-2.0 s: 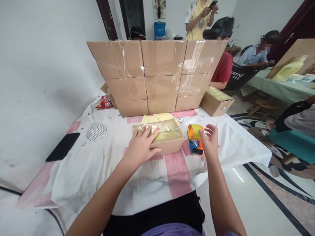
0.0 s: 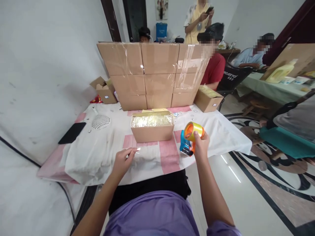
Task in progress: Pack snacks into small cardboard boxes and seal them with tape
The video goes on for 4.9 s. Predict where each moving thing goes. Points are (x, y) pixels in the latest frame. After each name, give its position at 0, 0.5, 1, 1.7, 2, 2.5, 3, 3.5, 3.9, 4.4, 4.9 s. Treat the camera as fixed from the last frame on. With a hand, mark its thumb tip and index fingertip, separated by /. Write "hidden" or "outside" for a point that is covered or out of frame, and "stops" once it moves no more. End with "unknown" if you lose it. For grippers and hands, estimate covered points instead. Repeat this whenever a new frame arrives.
orange and blue tape dispenser: (191, 138) (196, 134) (197, 131) stops
strip of clear tape: (137, 151) (138, 163) (138, 161) (149, 153) (144, 152) (136, 151) (136, 124) (140, 120) stops
left hand: (135, 150)/(138, 152) (136, 159)/(139, 160) (136, 158)/(140, 160) (148, 150)/(152, 146) (141, 151)/(148, 148) (138, 154)/(143, 146) (138, 133)/(135, 123) (137, 121)/(132, 113) (135, 118)/(132, 114) (137, 118)/(134, 121) (138, 122)/(130, 124)
right hand: (196, 129)/(195, 129) (193, 126)/(198, 127) (192, 123)/(203, 118) (150, 145)/(148, 148) (145, 148)/(143, 128) (136, 142)/(133, 132) (140, 117)/(133, 109) (137, 113)/(133, 109) (139, 111)/(136, 107) (136, 116)/(136, 110) (136, 115)/(136, 110)

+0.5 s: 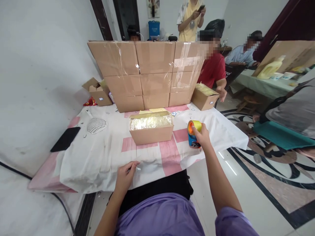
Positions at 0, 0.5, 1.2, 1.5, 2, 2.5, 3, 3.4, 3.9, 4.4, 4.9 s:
strip of clear tape: (138, 167) (138, 165) (150, 156) (145, 157) (137, 156) (134, 127) (138, 122) (137, 121) (137, 120) (136, 120) hidden
left hand: (136, 163)/(140, 164) (136, 162)/(140, 164) (149, 154)/(152, 148) (142, 155)/(148, 151) (139, 159)/(143, 149) (138, 137)/(134, 126) (135, 124)/(129, 115) (133, 120)/(129, 117) (135, 120)/(132, 124) (136, 124)/(129, 127) (134, 123)/(129, 131)
right hand: (192, 125)/(197, 127) (191, 123)/(201, 117) (151, 149)/(149, 152) (146, 152)/(143, 131) (137, 147)/(133, 137) (139, 120)/(132, 112) (134, 115)/(130, 111) (137, 113)/(133, 109) (134, 118)/(133, 112) (134, 117)/(133, 112) (156, 99)/(153, 93)

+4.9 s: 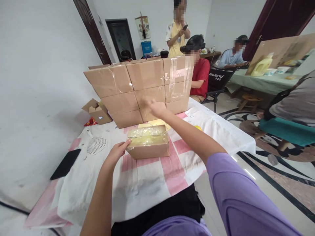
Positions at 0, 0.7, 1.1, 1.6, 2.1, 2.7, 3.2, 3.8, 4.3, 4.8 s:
right hand: (152, 113)/(149, 107) (174, 124)/(173, 124) (173, 126)/(173, 123) (172, 126)/(172, 125) (172, 126)/(171, 124) (171, 122)/(173, 120) (170, 121)/(170, 124) (169, 141)/(167, 141) (170, 144)/(164, 147) (169, 142)/(165, 137)

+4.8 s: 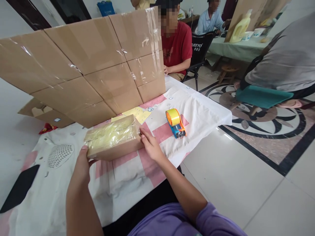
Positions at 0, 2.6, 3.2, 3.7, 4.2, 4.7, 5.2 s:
small cardboard box with yellow-taped flaps: (114, 138) hidden hidden (176, 81) stops
small cardboard box with white sticker: (48, 114) (44, 109) outside (92, 150) (79, 153) (49, 161) (65, 160)
red snack bag: (48, 128) (40, 120) hidden hidden hidden outside (65, 107)
left hand: (89, 147)/(93, 148) (36, 116)/(42, 117) outside unknown
right hand: (141, 136)/(139, 129) (59, 120)/(58, 109) (11, 143)/(9, 129) (75, 193)/(70, 191) (99, 188)/(99, 188) (55, 119)/(47, 99) (72, 115)/(68, 112)

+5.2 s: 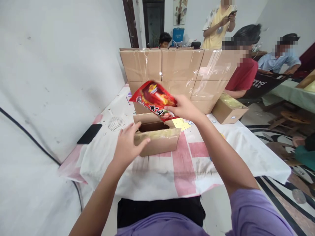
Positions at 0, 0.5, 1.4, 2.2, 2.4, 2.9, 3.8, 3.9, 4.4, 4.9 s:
small cardboard box with white sticker: (157, 136) (163, 138) (164, 134) (165, 137) stops
orange and blue tape dispenser: (217, 146) (217, 146) (217, 146) (217, 146) (216, 147) (203, 160) (201, 174) (198, 170) (185, 173) (190, 170)
red snack bag: (155, 100) (158, 125) hidden hidden hidden hidden hidden hidden hidden hidden
left hand: (146, 136)/(139, 123) (146, 151)/(147, 145) (146, 132)/(140, 124) (163, 143)/(162, 128) (166, 144)/(163, 128) (185, 162)/(184, 155) (194, 201)/(186, 197) (188, 198)/(179, 193) (177, 199)/(170, 197) (172, 175)/(169, 182)
right hand: (165, 108)/(161, 105) (170, 127)/(163, 126) (185, 126)/(184, 120) (203, 130)/(206, 124) (221, 137)/(225, 135) (206, 155)/(203, 151) (217, 164)/(213, 169) (213, 162)/(208, 169) (201, 160)/(198, 168) (207, 162)/(197, 162)

